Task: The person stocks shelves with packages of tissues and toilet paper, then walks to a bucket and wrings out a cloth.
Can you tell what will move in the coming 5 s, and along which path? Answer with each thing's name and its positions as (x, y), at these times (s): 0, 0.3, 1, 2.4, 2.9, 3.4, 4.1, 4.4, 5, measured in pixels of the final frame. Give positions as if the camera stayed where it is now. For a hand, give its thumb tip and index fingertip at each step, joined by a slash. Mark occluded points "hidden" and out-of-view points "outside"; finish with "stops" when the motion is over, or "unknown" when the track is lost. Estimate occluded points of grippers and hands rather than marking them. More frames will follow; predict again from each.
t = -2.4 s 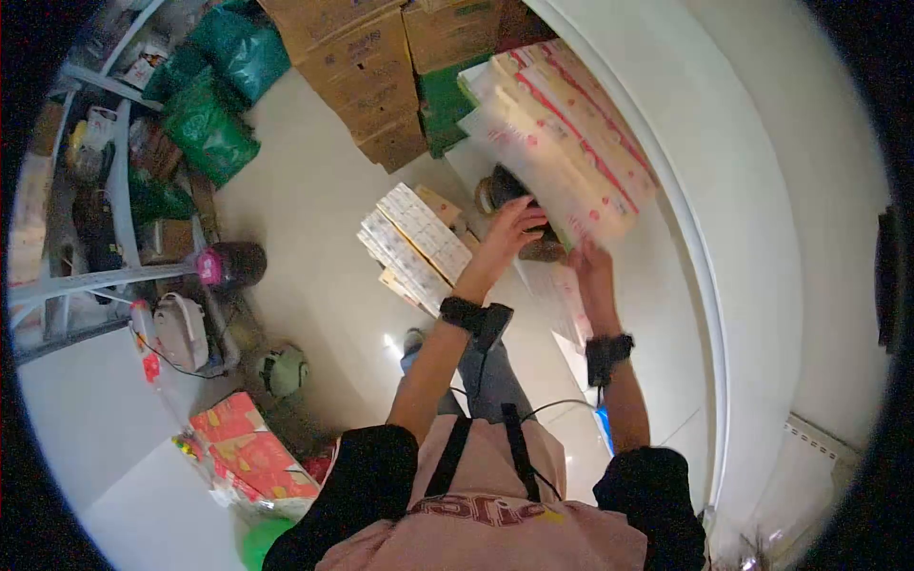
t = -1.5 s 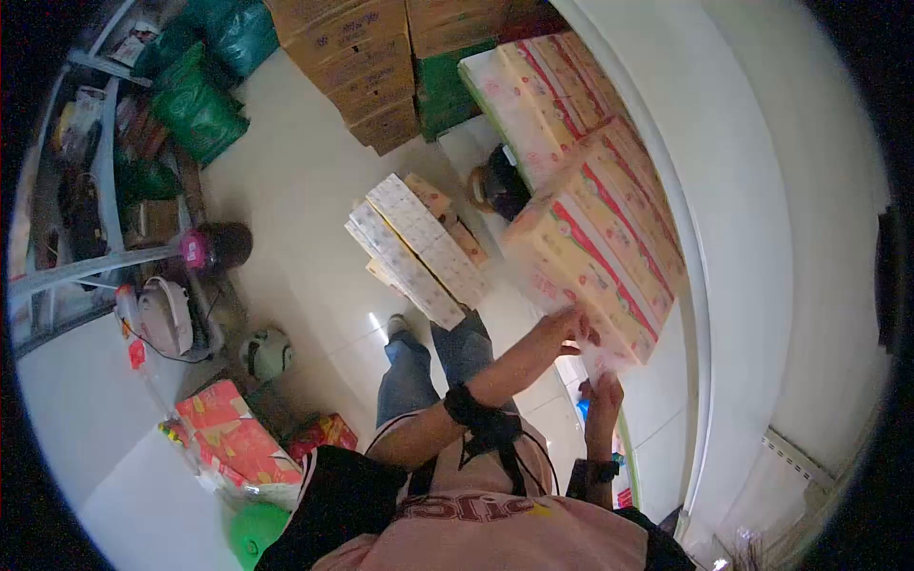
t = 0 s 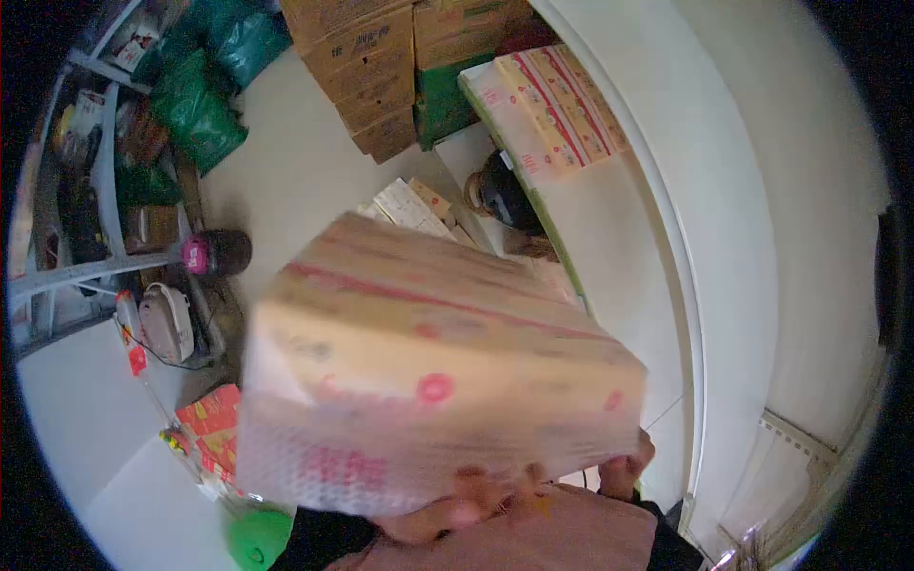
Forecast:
peach tissue multipack with red stripes: (443, 364) (265, 401) (312, 429) (277, 482) (390, 505) (524, 558) (566, 561) (565, 560) outside
peach tissue multipack with red stripes: (554, 108) (554, 108) (559, 126) (606, 537) outside outside outside outside outside
left hand: (419, 480)/(432, 498) (208, 506)/(232, 517) (262, 484)/(276, 497) (233, 457)/(240, 473) (340, 487)/(338, 504) (504, 536)/(494, 549) (567, 537)/(563, 542) (572, 539)/(566, 542) (581, 558)/(577, 559)
right hand: (624, 427)/(607, 427) (556, 229)/(546, 223) (579, 193)/(584, 183) (635, 503)/(637, 491) (592, 549)/(584, 542) (549, 565)/(541, 567) outside outside outside

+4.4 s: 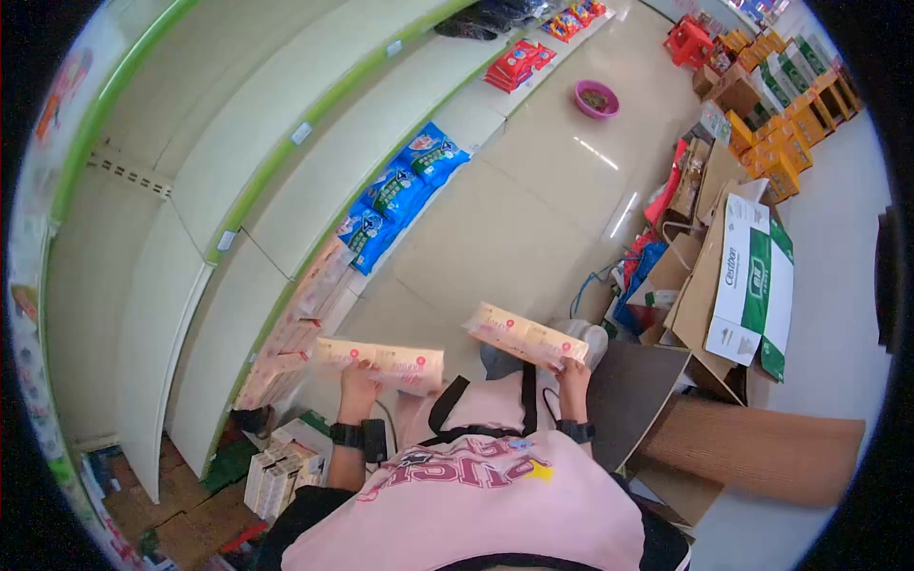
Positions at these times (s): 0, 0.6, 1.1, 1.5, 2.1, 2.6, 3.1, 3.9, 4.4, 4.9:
peach tissue multipack with red stripes: (378, 364) (452, 264) (417, 230) (407, 220) (406, 235) (408, 239) (415, 227) (373, 209) (381, 199) (381, 199)
peach tissue multipack with red stripes: (527, 337) (576, 272) (514, 170) (443, 142) (417, 152) stops
left hand: (356, 356)/(365, 362) (426, 277)/(432, 284) (409, 249)/(412, 257) (407, 248)/(413, 252) (420, 268)/(425, 267) (426, 264)/(432, 263) (449, 252)/(454, 259) (377, 215)/(381, 212) (418, 300)/(414, 307) (452, 278)/(447, 281)
right hand: (563, 357)/(559, 358) (604, 278)/(597, 278) (523, 162)/(518, 169) (480, 146)/(478, 148) (450, 160)/(450, 166) (424, 188)/(420, 205) (428, 208)/(416, 206) (392, 193)/(388, 189) (548, 198)/(551, 199) (610, 260)/(607, 264)

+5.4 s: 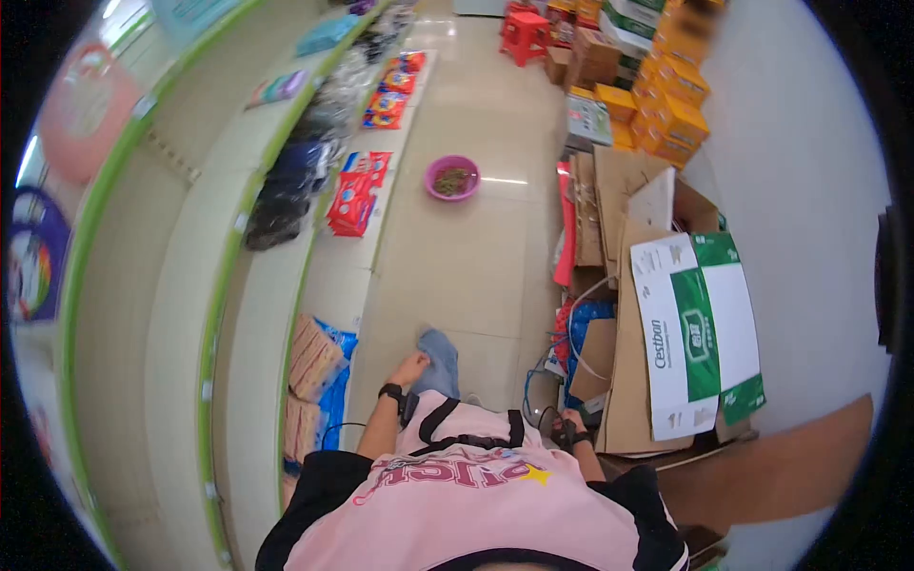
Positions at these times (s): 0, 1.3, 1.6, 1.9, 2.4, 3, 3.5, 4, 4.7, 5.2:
olive green cloth: (451, 180) (451, 180) (451, 180) (451, 180) (442, 171) (445, 112) (466, 120) (453, 135) (451, 129) (453, 140)
left hand: (427, 361)/(427, 359) (430, 162)/(428, 166) (430, 158)/(431, 162) (423, 168)/(422, 171) (408, 189)/(407, 193) (448, 140)/(439, 128) (452, 126)/(452, 121) (448, 129)/(447, 127) (448, 131)/(452, 128) (451, 141)/(454, 142)
right hand: (558, 412)/(555, 416) (540, 141)/(543, 145) (495, 137)/(497, 141) (458, 159)/(460, 160) (455, 164)/(454, 165) (450, 114)/(447, 113) (488, 111)/(486, 112) (461, 129)/(455, 133) (455, 121)/(456, 120) (456, 135)/(453, 135)

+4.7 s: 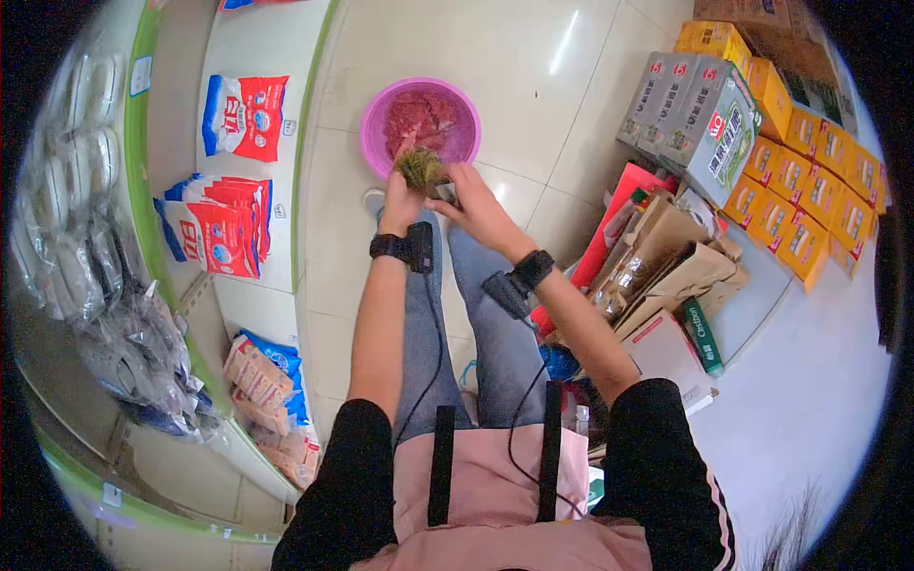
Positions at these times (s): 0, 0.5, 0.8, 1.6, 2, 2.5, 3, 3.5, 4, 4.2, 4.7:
olive green cloth: (421, 171) (426, 164) (416, 169) (413, 181) (433, 198) (432, 201) (449, 178) (440, 193) (424, 233) (423, 236) (420, 210)
left hand: (413, 166)/(427, 149) (421, 155)/(428, 156) (397, 157)/(400, 154) (386, 169)/(381, 180) (412, 166)/(432, 161) (439, 186)/(430, 188) (424, 186)/(431, 164) (409, 164)/(423, 162) (470, 210)/(479, 209) (470, 222)/(477, 223) (450, 202)/(456, 195)
right hand: (438, 197)/(444, 172) (433, 205)/(423, 202) (444, 203)/(429, 194) (445, 150)/(447, 146) (428, 200)/(433, 185) (440, 258)/(430, 254) (466, 193)/(467, 163) (448, 173)/(459, 168) (440, 306)/(433, 303) (429, 297)/(425, 298) (411, 266)/(410, 265)

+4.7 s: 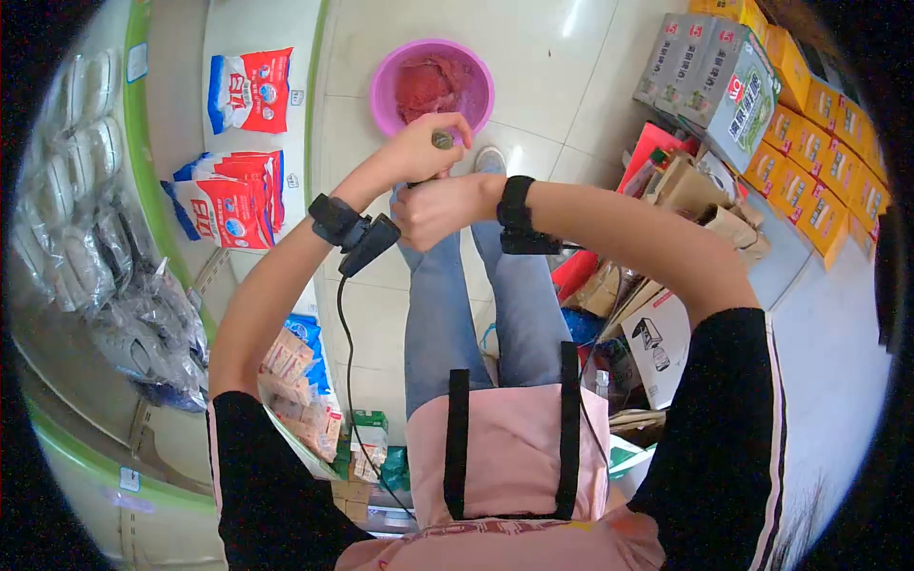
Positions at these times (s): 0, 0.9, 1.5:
olive green cloth: (433, 166) (495, 159) outside
left hand: (463, 155)/(469, 148) (493, 151)/(495, 138) outside/(314, 569)
right hand: (424, 222)/(424, 221) (423, 213)/(413, 191) (622, 454)/(605, 460)

